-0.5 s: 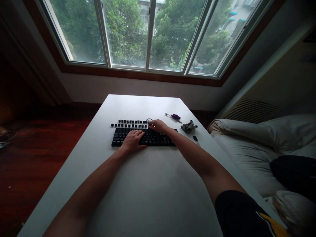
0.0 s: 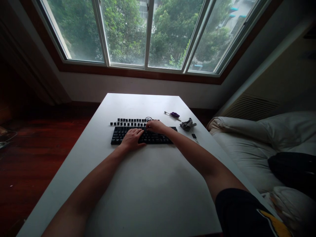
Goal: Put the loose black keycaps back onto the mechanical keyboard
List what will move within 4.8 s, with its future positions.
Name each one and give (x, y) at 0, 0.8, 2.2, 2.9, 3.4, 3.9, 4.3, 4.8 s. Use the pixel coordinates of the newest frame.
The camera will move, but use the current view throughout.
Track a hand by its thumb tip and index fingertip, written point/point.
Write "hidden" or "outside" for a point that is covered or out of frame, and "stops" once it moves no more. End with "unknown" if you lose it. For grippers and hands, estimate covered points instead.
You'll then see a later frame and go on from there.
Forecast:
left hand: (146, 144)/(146, 131) (145, 144)/(145, 131) (146, 144)/(146, 131) (143, 137)/(141, 131) (142, 136)/(140, 131) (142, 136)/(140, 132) (142, 136)/(140, 131) (142, 124)/(144, 123)
right hand: (148, 130)/(147, 129) (145, 128)/(150, 128) (145, 125)/(146, 124) (146, 129)/(145, 129) (146, 130)/(146, 129) (144, 128)/(148, 128) (144, 128)/(148, 127) (152, 137)/(152, 132)

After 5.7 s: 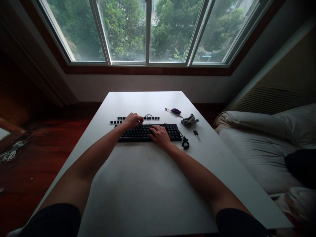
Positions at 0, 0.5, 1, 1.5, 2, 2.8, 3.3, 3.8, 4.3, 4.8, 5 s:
left hand: (142, 123)/(143, 123) (141, 127)/(142, 127) (142, 127)/(142, 126) (141, 139)/(144, 127) (141, 136)/(143, 125) (138, 123)/(140, 122) (138, 120)/(140, 120) (137, 127)/(139, 127) stops

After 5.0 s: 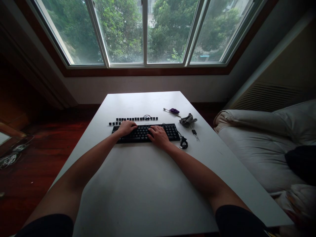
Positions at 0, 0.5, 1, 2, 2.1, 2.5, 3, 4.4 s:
left hand: (136, 127)/(137, 127) (136, 127)/(137, 127) (136, 127)/(137, 127) (135, 127)/(136, 127) (136, 127)/(137, 127) (136, 126)/(137, 128) (137, 128)/(138, 128) (127, 127)/(127, 126)

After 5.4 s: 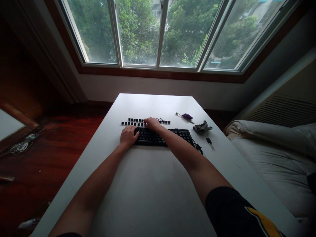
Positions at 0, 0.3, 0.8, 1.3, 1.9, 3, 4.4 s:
left hand: (138, 132)/(138, 129) (138, 132)/(138, 129) (138, 132)/(138, 129) (138, 132)/(138, 129) (138, 131)/(138, 129) (143, 124)/(144, 124) (143, 130)/(144, 130)
right hand: (146, 126)/(145, 124) (147, 125)/(146, 125) (147, 131)/(146, 131) (147, 133)/(146, 129) (142, 148)/(141, 138) (150, 144)/(149, 143) (149, 144)/(148, 143)

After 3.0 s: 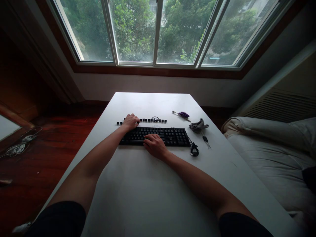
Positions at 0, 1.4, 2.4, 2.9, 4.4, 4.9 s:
left hand: (138, 124)/(140, 123) (138, 130)/(139, 130) (143, 143)/(143, 129) (134, 126)/(135, 124) (137, 123)/(137, 122) (137, 129)/(137, 129)

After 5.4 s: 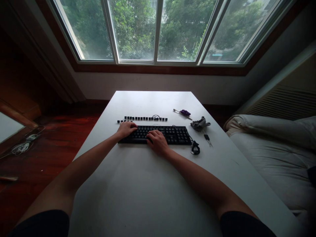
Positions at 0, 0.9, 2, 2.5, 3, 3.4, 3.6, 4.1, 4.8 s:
left hand: (137, 128)/(137, 127) (137, 127)/(137, 127) (141, 138)/(140, 127) (130, 122)/(132, 121) (133, 122)/(134, 121) (134, 127)/(135, 126) (134, 128)/(135, 128) (133, 129)/(134, 128) (138, 140)/(138, 127)

